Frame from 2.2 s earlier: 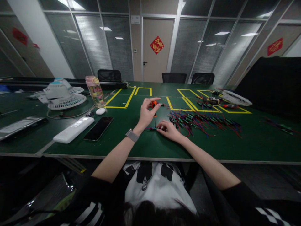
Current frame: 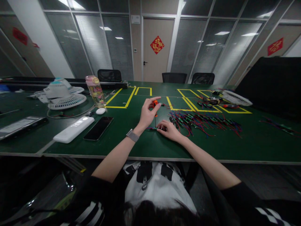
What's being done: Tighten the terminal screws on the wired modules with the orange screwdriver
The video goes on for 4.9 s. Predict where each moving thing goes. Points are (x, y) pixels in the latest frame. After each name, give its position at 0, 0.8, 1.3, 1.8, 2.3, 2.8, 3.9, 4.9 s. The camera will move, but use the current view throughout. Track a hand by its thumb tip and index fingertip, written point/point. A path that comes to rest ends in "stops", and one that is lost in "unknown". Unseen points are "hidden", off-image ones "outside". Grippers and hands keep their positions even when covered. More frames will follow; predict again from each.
left hand: (160, 104)/(161, 98) (158, 102)/(160, 96) (159, 103)/(158, 97) (158, 103)/(159, 99) (155, 101)/(159, 96) (153, 100)/(158, 95) (158, 103)/(158, 98) (154, 101)/(159, 95)

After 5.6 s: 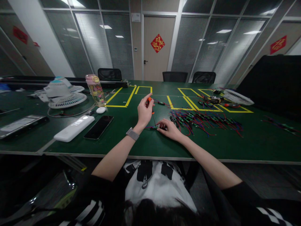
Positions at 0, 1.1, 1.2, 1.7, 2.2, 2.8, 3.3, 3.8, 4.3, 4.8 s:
orange and black screwdriver: (151, 107) (152, 121) (152, 121) (152, 120) (151, 118) (151, 118) (150, 114) stops
black and green wired module: (159, 128) (160, 128) (160, 128) (160, 128) (157, 125) (159, 126) (161, 121) (167, 119) stops
left hand: (153, 100)/(152, 93) (155, 128)/(154, 127) (155, 128)/(154, 127) (155, 126)/(154, 126) (153, 123)/(153, 122) (153, 125)/(153, 124) (153, 118)/(153, 118) stops
right hand: (158, 129)/(156, 126) (158, 128)/(158, 130) (158, 130)/(157, 131) (158, 129)/(158, 131) (159, 124)/(154, 124) (158, 129)/(155, 126) (162, 124)/(161, 122) (168, 119)/(169, 117) (165, 105)/(163, 104) (159, 108)/(160, 106)

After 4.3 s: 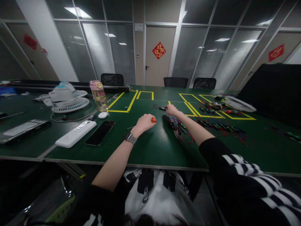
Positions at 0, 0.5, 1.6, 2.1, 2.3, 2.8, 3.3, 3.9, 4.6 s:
orange and black screwdriver: (153, 120) (153, 121) (146, 118) (150, 120) (156, 116) (162, 119) (156, 118) (154, 118) (153, 119)
black and green wired module: (162, 109) (161, 109) (152, 137) stops
left hand: (155, 123)/(156, 123) (156, 124)/(156, 124) (145, 99)/(145, 109) (151, 102)/(150, 111) (158, 104)/(162, 110) (171, 116)/(171, 112) (162, 110)/(164, 108) (159, 110)/(161, 108) (159, 110)/(160, 108)
right hand: (166, 110)/(164, 110) (160, 114)/(161, 111) (154, 138)/(151, 136) stops

